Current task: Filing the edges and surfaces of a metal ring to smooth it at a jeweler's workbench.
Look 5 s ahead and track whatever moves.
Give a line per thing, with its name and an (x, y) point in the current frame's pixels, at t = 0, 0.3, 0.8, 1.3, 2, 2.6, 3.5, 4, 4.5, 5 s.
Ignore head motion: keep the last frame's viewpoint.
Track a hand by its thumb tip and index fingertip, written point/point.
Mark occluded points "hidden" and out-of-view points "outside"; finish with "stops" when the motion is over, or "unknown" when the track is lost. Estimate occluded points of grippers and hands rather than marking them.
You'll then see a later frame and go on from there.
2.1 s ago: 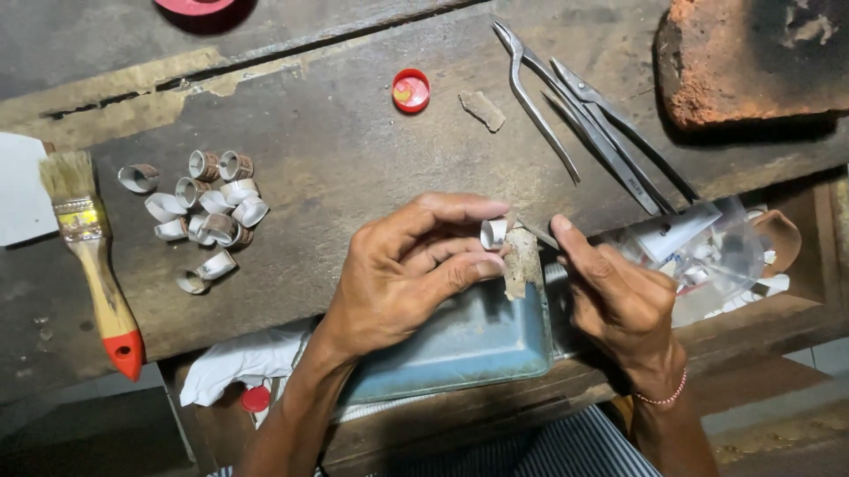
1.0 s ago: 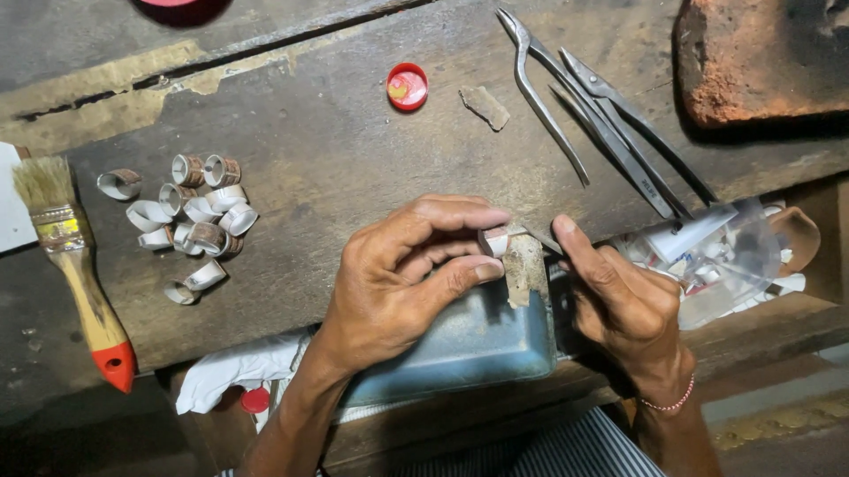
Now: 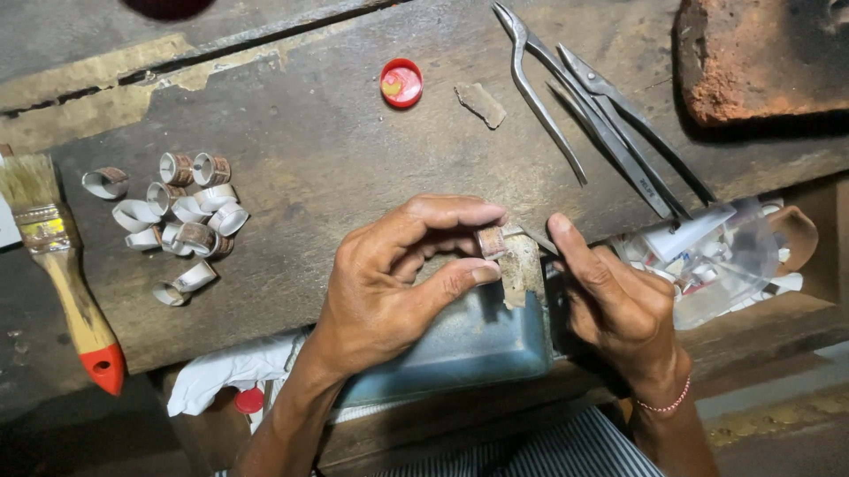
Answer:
left hand: (491, 274)/(493, 217) (492, 271)/(494, 217) (490, 272)/(495, 224) (478, 271)/(477, 232) (496, 281)/(498, 237) (496, 282)/(496, 232) (495, 276)/(492, 225) (485, 266)/(492, 225) (485, 260)/(498, 233) (495, 293)/(490, 246)

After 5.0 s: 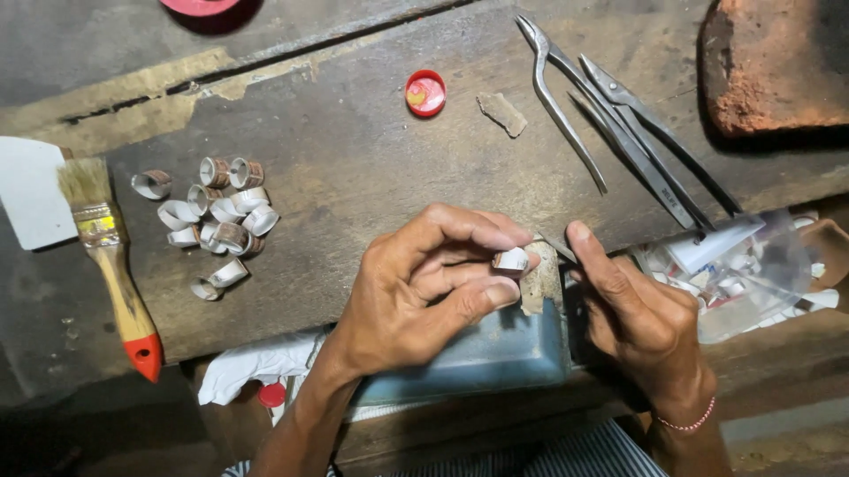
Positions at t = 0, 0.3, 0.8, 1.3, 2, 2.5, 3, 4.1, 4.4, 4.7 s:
silver ring with brown patterned band: (511, 261) (512, 259) (505, 253) (506, 255) (509, 257) (511, 260) (514, 260) (527, 271) (523, 264) (526, 263)
small metal hand file: (561, 249) (562, 248) (561, 248) (562, 249) (561, 249) (562, 250) (564, 250) (571, 246) (563, 271) (552, 280)
left hand: (512, 297)/(508, 251) (513, 288)/(502, 267) (510, 281)/(510, 231) (515, 282)/(515, 233) (518, 281)/(518, 238) (523, 280)/(523, 244) (523, 281)/(522, 245) (528, 277)/(544, 252) (531, 274)/(537, 247) (536, 275)/(525, 252)
right hand: (579, 266)/(581, 230) (579, 265)/(582, 231) (580, 265)/(581, 233) (581, 267)/(581, 233) (580, 265)/(582, 232) (577, 266)/(584, 233) (575, 268)/(582, 232) (594, 281)/(598, 243) (620, 301)/(593, 282) (622, 318)/(580, 288)

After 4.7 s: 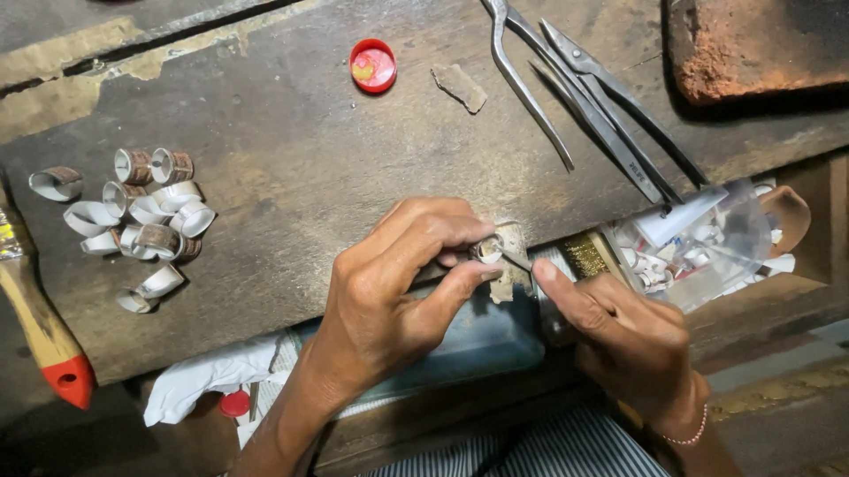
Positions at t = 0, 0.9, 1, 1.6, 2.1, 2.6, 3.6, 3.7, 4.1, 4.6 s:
silver ring with brown patterned band: (487, 249) (483, 233) (480, 233) (461, 237) (455, 241) (456, 243) (459, 240) (460, 239) stops
small metal hand file: (519, 262) (516, 261) (517, 263) (515, 254) (522, 253) (517, 242) (516, 239) (512, 235) (524, 249) (518, 247)
left hand: (499, 261)/(485, 237) (491, 247)/(484, 217) (489, 245)/(482, 217) (468, 243)/(466, 231) (468, 247)/(460, 236) (469, 245)/(462, 237) (466, 244)/(465, 236) (470, 238)/(464, 237) (474, 246)/(467, 241) (479, 239)/(467, 242)
right hand: (590, 297)/(548, 270) (587, 305)/(545, 274) (598, 301)/(544, 275) (576, 287)/(542, 262) (591, 285)/(549, 255) (588, 281)/(544, 253) (573, 278)/(551, 240) (571, 265)/(546, 239) (591, 283)/(556, 245) (580, 296)/(554, 252)

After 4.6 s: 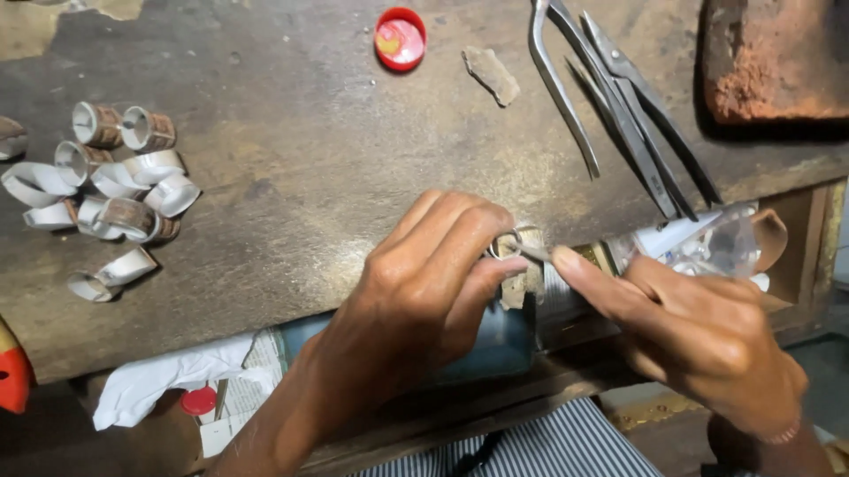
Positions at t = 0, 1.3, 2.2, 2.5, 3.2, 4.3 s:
right hand: (597, 309)/(578, 262) (598, 316)/(579, 269) (596, 294)/(578, 260) (619, 279)/(562, 259) (621, 277)/(561, 262) (619, 315)/(574, 272)

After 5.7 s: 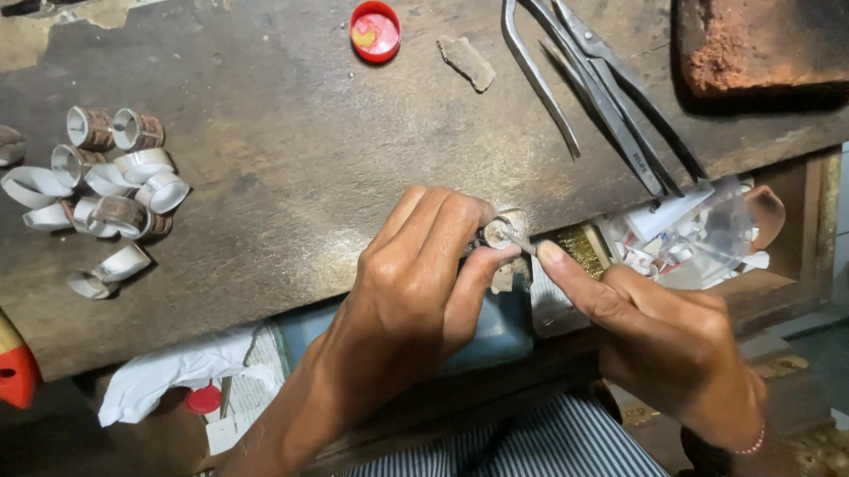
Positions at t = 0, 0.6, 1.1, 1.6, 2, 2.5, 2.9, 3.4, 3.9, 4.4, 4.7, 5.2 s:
silver ring with brown patterned band: (497, 233) (499, 242) (507, 239) (510, 237) (509, 237) (513, 237) (515, 237) (515, 239) (512, 255) (452, 314) (488, 339) (485, 311)
small metal hand file: (523, 242) (601, 206) (523, 253) (521, 250) (527, 265) (520, 257) (519, 251) (525, 242) (551, 290) (540, 287) (525, 280) (498, 327)
left hand: (508, 237)/(487, 244) (519, 260)/(492, 244) (510, 238)/(492, 243) (512, 237)/(497, 243) (517, 240)/(492, 256) (515, 238)/(503, 238) (504, 237)/(509, 232) (513, 239)/(507, 239) (519, 271)/(510, 244) (456, 344)/(454, 289) (487, 361)/(496, 312) (475, 336)/(489, 291)
right hand: (579, 293)/(556, 252) (643, 255)/(635, 228) (576, 305)/(548, 267) (574, 305)/(549, 266) (579, 305)/(549, 276) (569, 297)/(543, 269) (564, 292)/(543, 259) (588, 279)/(553, 249) (557, 314)/(551, 266) (548, 313)/(551, 277) (532, 300)/(543, 269) (508, 333)/(507, 299)

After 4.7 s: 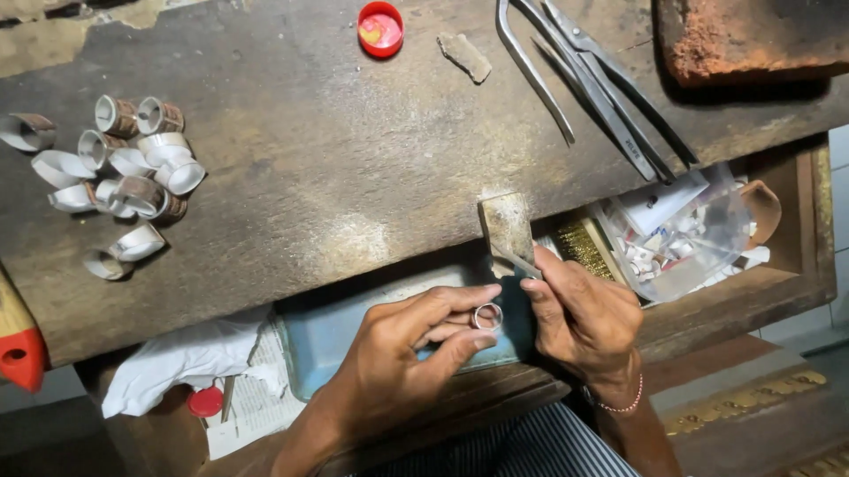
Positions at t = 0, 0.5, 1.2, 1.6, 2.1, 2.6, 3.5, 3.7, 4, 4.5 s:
silver ring with brown patterned band: (487, 317) (484, 294) (480, 297) (476, 290) (478, 293) (478, 293) (469, 287) stops
small metal hand file: (523, 264) (497, 311) (480, 320) (547, 231) stops
left hand: (487, 339)/(494, 290) (474, 318)/(488, 276) (490, 331)/(490, 284) (482, 317)/(483, 261) (488, 318)/(485, 272) (484, 317)/(488, 271) (442, 287)/(491, 268) (443, 286)/(493, 269) (445, 291)/(491, 273) (470, 309)/(492, 275)
right hand: (531, 283)/(539, 252) (507, 316)/(506, 283) (509, 321)/(492, 297) (559, 256)/(552, 239) (558, 252)/(554, 237) (551, 249)/(546, 233) (550, 253)/(547, 233) (545, 252)/(545, 233) stops

